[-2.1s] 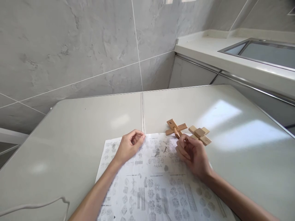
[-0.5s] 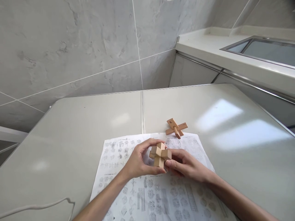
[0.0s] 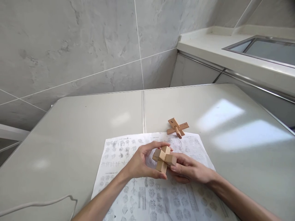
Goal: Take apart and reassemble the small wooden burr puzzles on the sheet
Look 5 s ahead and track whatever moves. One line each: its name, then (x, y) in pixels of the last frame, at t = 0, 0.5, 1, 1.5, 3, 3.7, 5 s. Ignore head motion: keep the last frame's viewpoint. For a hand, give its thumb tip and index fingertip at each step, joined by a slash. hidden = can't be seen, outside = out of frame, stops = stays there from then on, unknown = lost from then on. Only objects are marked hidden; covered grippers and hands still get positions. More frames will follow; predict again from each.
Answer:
light wooden burr puzzle: (164, 158) (162, 153) (161, 151) (161, 152) (154, 162) (159, 163) (158, 167)
left hand: (169, 185)/(170, 146) (171, 173)/(166, 141) (172, 168)/(164, 138) (171, 168)/(164, 137) (144, 158)/(135, 143) (152, 165)/(146, 145) (164, 176)/(161, 150)
right hand: (171, 167)/(173, 173) (165, 158)/(172, 165) (169, 155)/(170, 158) (167, 157)/(167, 157) (162, 165)/(161, 164) (167, 156)/(165, 154) (165, 156)/(161, 156)

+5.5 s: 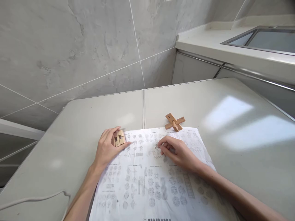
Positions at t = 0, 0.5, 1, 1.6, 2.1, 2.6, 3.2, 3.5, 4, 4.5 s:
light wooden burr puzzle: (119, 138) (117, 137) (113, 135) stops
brown flat-slat wooden cross puzzle: (175, 122) (175, 122) (175, 122) (170, 125) (162, 150) (160, 148) (158, 141) stops
left hand: (131, 142)/(121, 128) (128, 140)/(119, 129) (136, 134)/(134, 125) (155, 137)/(156, 132) (161, 181)/(165, 132) (165, 172)/(163, 135) (165, 158)/(158, 130) (165, 157)/(158, 130) (165, 159)/(158, 128) (162, 159)/(156, 127)
right hand: (162, 147)/(160, 149) (162, 148)/(159, 150) (165, 135)/(163, 142) (170, 130)/(171, 141) (169, 155)/(182, 163) (165, 147)/(178, 160) (164, 136)/(162, 139) (163, 137)/(163, 140) (163, 137)/(163, 140) (167, 144)/(163, 142)

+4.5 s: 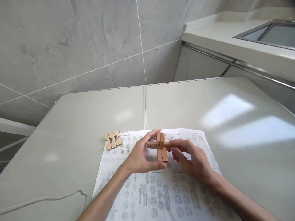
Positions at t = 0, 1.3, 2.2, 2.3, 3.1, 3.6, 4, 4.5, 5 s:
brown flat-slat wooden cross puzzle: (161, 146) (161, 149) (160, 148) (162, 150) (164, 152) (164, 153) (163, 152) (162, 151) (161, 151)
left hand: (169, 169)/(161, 130) (169, 171)/(163, 137) (172, 172)/(165, 137) (173, 175)/(166, 141) (173, 174)/(168, 142) (168, 168)/(165, 138) (169, 169)/(165, 135) (173, 178)/(169, 137) (169, 176)/(165, 136)
right hand: (173, 149)/(168, 147) (172, 152)/(170, 150) (172, 149)/(168, 149) (175, 145)/(171, 152) (173, 144)/(181, 160) (173, 145)/(169, 156) (174, 147)/(174, 155) (174, 152)/(166, 150) (175, 151)/(173, 156)

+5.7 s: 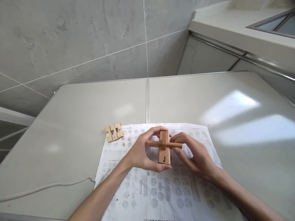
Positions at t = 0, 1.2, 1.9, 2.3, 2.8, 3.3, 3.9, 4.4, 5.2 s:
brown flat-slat wooden cross puzzle: (164, 146) (169, 151) (157, 134) (158, 136) (159, 137) (162, 140) (165, 141) (164, 144) (167, 152)
left hand: (171, 173)/(170, 131) (175, 180)/(177, 137) (163, 154)/(158, 123) (164, 155)/(160, 125) (167, 158)/(161, 125) (170, 161)/(165, 127) (171, 171)/(166, 131) (174, 167)/(168, 131) (170, 154)/(186, 154)
right hand: (174, 148)/(171, 148) (170, 152)/(168, 139) (166, 153)/(169, 128) (166, 151)/(168, 129) (165, 149)/(166, 131) (170, 144)/(167, 133) (175, 137)/(175, 139) (176, 137)/(174, 139) (180, 134)/(179, 137)

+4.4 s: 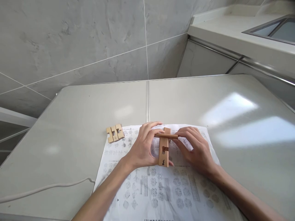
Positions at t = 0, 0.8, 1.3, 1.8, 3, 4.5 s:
brown flat-slat wooden cross puzzle: (165, 144) (167, 153) (166, 138) (166, 139) (162, 138) (122, 133)
left hand: (174, 167)/(168, 131) (170, 154)/(186, 154) (162, 139)/(159, 129) (157, 134)/(154, 129) (154, 134)/(154, 128) (140, 130)/(145, 119)
right hand: (175, 138)/(174, 139) (180, 135)/(179, 137) (189, 124)/(185, 133) (179, 129)/(178, 133) (174, 137)/(170, 133) (176, 136)/(173, 134)

